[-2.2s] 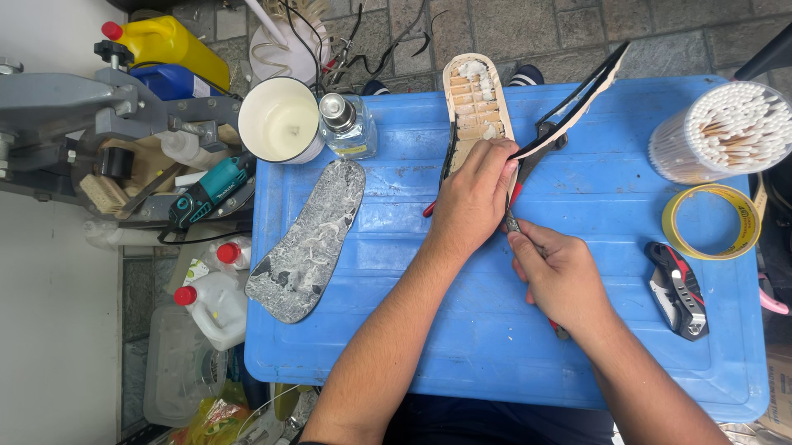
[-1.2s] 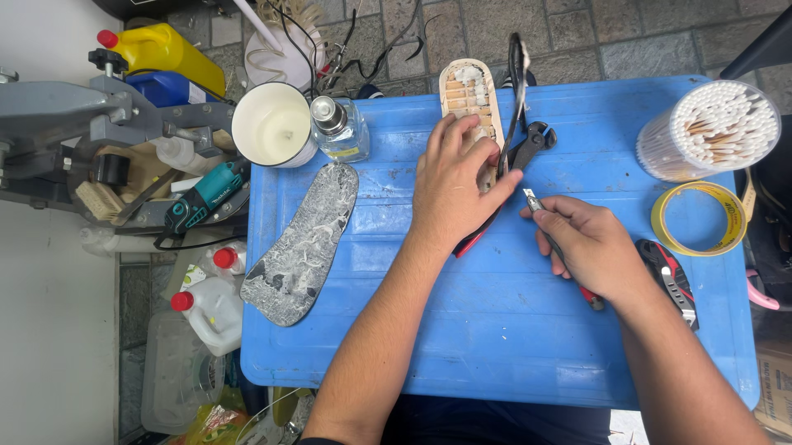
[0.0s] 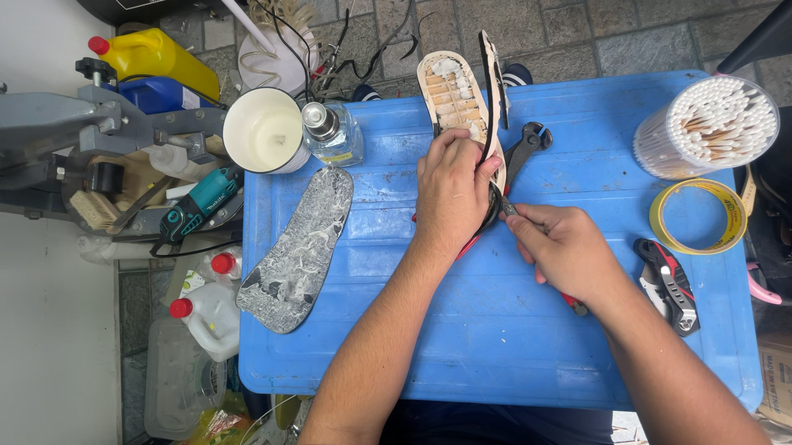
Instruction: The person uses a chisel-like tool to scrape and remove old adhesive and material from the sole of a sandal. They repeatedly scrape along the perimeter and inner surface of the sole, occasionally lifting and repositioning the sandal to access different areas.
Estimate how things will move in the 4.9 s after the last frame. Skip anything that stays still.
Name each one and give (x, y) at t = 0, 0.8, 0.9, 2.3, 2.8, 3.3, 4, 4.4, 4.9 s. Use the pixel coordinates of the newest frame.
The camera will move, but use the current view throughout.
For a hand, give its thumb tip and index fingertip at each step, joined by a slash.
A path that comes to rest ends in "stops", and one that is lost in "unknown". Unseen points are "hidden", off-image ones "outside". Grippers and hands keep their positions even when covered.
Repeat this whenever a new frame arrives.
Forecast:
slim gray and red utility knife: (541, 252) (549, 235) (551, 236) (533, 274) (545, 238) (543, 242) (538, 272) (554, 249) (541, 254)
right hand: (509, 222)/(501, 230) (511, 204)/(519, 231) (506, 204)/(526, 237) (505, 244)/(492, 242) (512, 206)/(511, 222) (508, 213)/(511, 233) (502, 238)/(498, 259) (519, 214)/(513, 231) (500, 226)/(510, 251)

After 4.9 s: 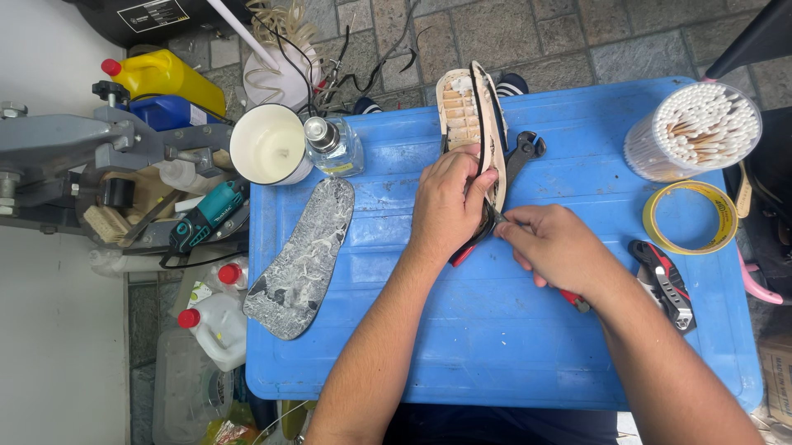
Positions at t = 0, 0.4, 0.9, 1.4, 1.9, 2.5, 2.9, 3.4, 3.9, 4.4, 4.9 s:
beige sandal sole with loose black-edged rim: (468, 138) (470, 139) (470, 143) (478, 165) (467, 159) (470, 170) (463, 202) (435, 187) (421, 164) (445, 136) (451, 133)
slim gray and red utility knife: (538, 257) (533, 278) (543, 271) (522, 257) (509, 241) (530, 237) (517, 255) (516, 261) (520, 280) (554, 274) (525, 281)
left hand: (494, 172)/(474, 178) (483, 168)/(473, 167) (483, 158)/(477, 161) (460, 182)/(468, 193) (419, 174)/(441, 191) (463, 230)/(441, 191) (477, 293)/(479, 234) (472, 273)/(448, 226) (473, 264)/(434, 207) (469, 211)/(458, 192) (475, 202)/(467, 169)
right hand: (498, 230)/(508, 254) (497, 245)/(489, 260) (527, 235)/(513, 245) (488, 213)/(484, 217) (485, 211)/(486, 206) (498, 214)/(500, 208) (490, 228)/(492, 224) (515, 232)/(509, 213) (521, 273)/(499, 227) (502, 253)/(527, 232) (479, 241)/(519, 238)

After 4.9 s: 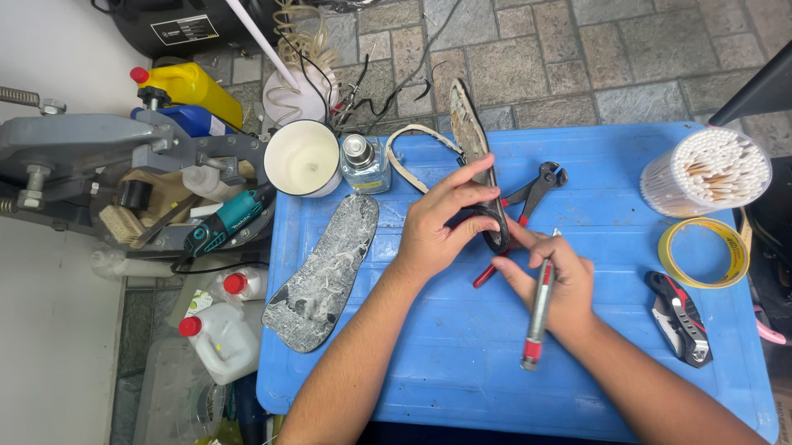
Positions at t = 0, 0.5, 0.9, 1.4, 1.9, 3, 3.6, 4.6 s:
beige sandal sole with loose black-edged rim: (476, 158) (508, 166) (513, 168) (508, 161) (509, 165) (505, 159) stops
slim gray and red utility knife: (541, 303) (621, 287) (613, 277) (594, 280) (603, 276) (610, 273) (601, 276) (595, 289)
left hand: (497, 225)/(492, 193) (510, 227)/(507, 212) (531, 224)/(526, 211) (524, 202)/(517, 191) (523, 259)/(521, 223) (524, 236)/(530, 212) (530, 232)/(534, 208) (535, 230)/(531, 210)
right hand: (497, 262)/(536, 261) (577, 249)/(575, 217) (572, 242)/(578, 226) (564, 240)/(570, 232) (572, 235)/(577, 228) (574, 228)/(573, 229) (568, 231)/(571, 236) (564, 242)/(567, 250)

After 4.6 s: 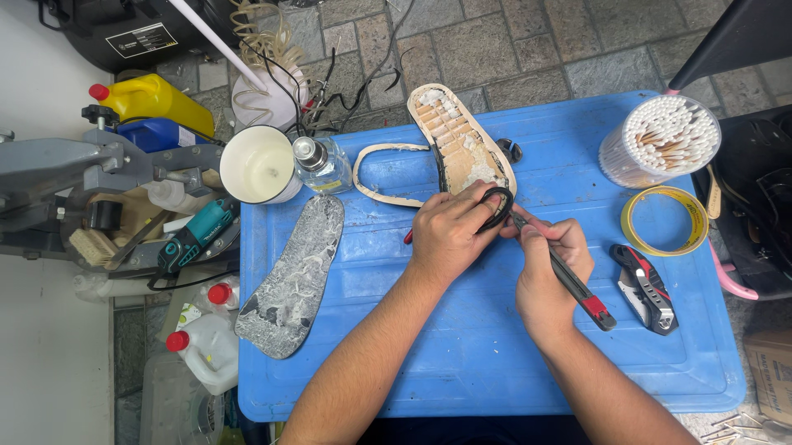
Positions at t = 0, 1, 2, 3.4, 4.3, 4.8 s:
slim gray and red utility knife: (564, 272) (564, 239) (549, 237) (564, 230) (551, 241) (551, 240)
left hand: (503, 218)/(496, 199) (477, 235)/(476, 208) (472, 233)/(473, 212) stops
right hand: (532, 228)/(535, 236) (513, 244)/(526, 228) (496, 244)/(507, 233) (509, 237)/(521, 228) (494, 245)/(509, 235) (497, 247)/(509, 236)

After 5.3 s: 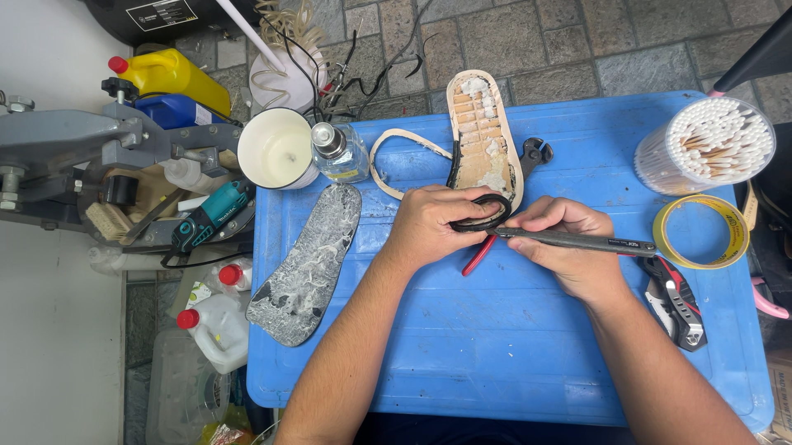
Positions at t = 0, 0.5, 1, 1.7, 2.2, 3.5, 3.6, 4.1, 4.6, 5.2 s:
slim gray and red utility knife: (573, 240) (576, 236) (580, 234) (585, 231) (594, 226) (574, 234) (577, 233) (582, 229) (586, 226) (589, 225)
right hand: (513, 242)/(529, 233) (517, 238)/(531, 231) (521, 236)/(537, 229) (528, 235)/(543, 226) (535, 230)/(550, 222) (515, 235)/(534, 229) (518, 233)/(536, 227) (525, 233)/(539, 224) (527, 231)/(543, 224) (531, 230)/(546, 222)

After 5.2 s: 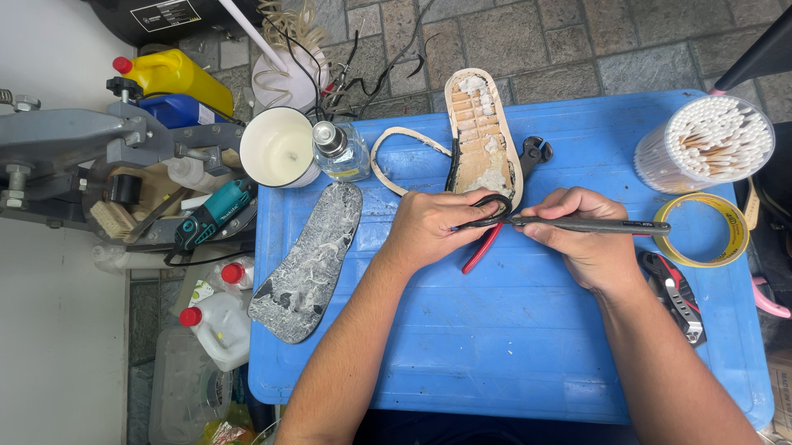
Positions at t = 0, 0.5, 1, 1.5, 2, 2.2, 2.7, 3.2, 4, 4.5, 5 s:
slim gray and red utility knife: (589, 225) (590, 223) (592, 221) (575, 241) (563, 242) (564, 243) (571, 236) (580, 232) (586, 227) stops
right hand: (531, 229)/(546, 222) (533, 227)/(548, 219) (536, 225)/(551, 217) (515, 242)/(532, 234) (506, 241)/(523, 234) (506, 241)/(522, 234) (512, 236)/(527, 228) (518, 234)/(535, 228) (528, 230)/(543, 224) (530, 226)/(545, 220) (533, 225)/(546, 218)

